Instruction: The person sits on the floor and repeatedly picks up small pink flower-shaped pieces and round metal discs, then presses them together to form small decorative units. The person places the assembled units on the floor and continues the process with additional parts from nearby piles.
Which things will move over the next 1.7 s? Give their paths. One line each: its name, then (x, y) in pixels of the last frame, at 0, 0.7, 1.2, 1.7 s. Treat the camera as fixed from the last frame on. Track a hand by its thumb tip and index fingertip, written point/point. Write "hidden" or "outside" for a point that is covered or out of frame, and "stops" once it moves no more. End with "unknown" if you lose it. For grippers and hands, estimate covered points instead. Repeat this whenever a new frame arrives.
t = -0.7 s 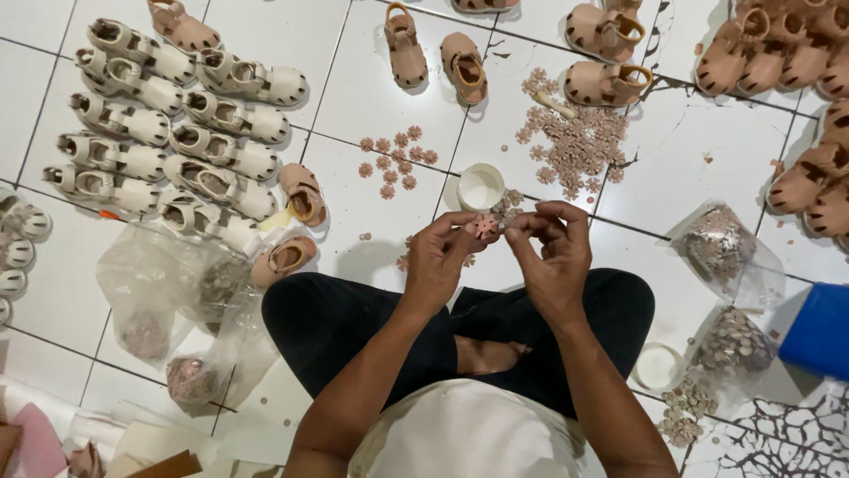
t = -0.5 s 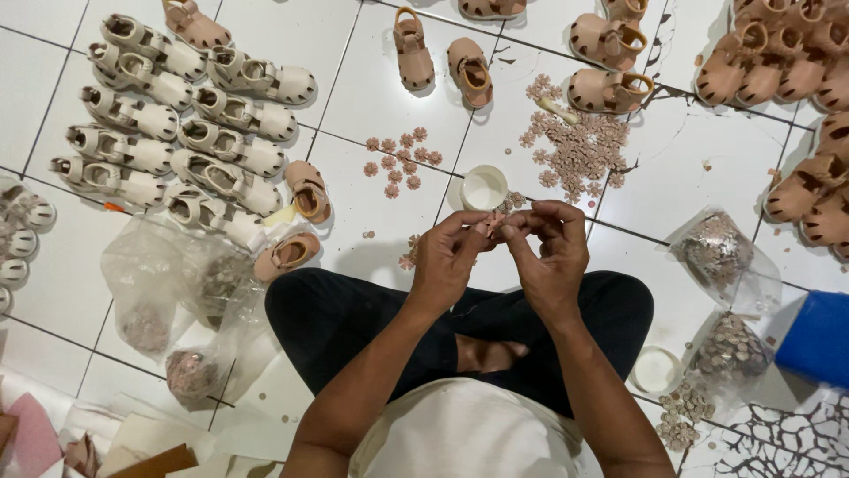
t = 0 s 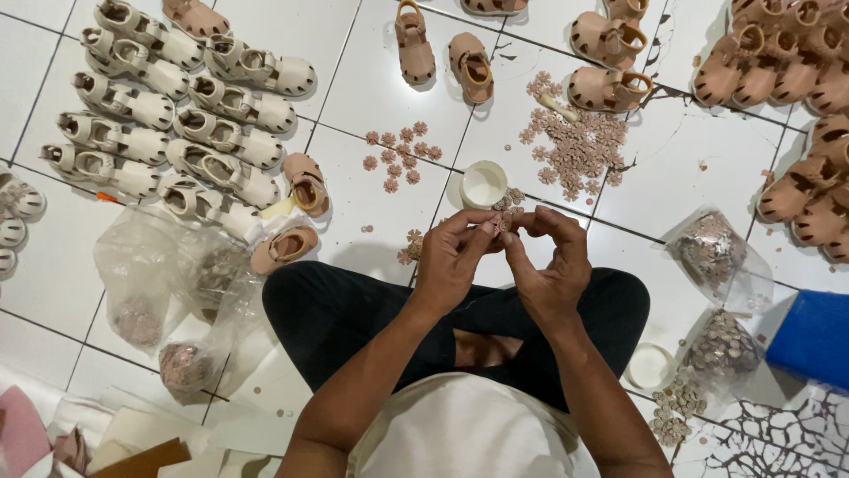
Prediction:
small pink flower-shaped piece: (501, 223) (500, 222) (503, 231) (496, 248)
left hand: (490, 225)/(501, 217) (487, 225)/(502, 217) (488, 229)/(502, 223) (498, 248)/(495, 240)
right hand: (506, 235)/(541, 211) (516, 249)/(546, 226) (525, 253)/(550, 235) (507, 240)/(532, 202)

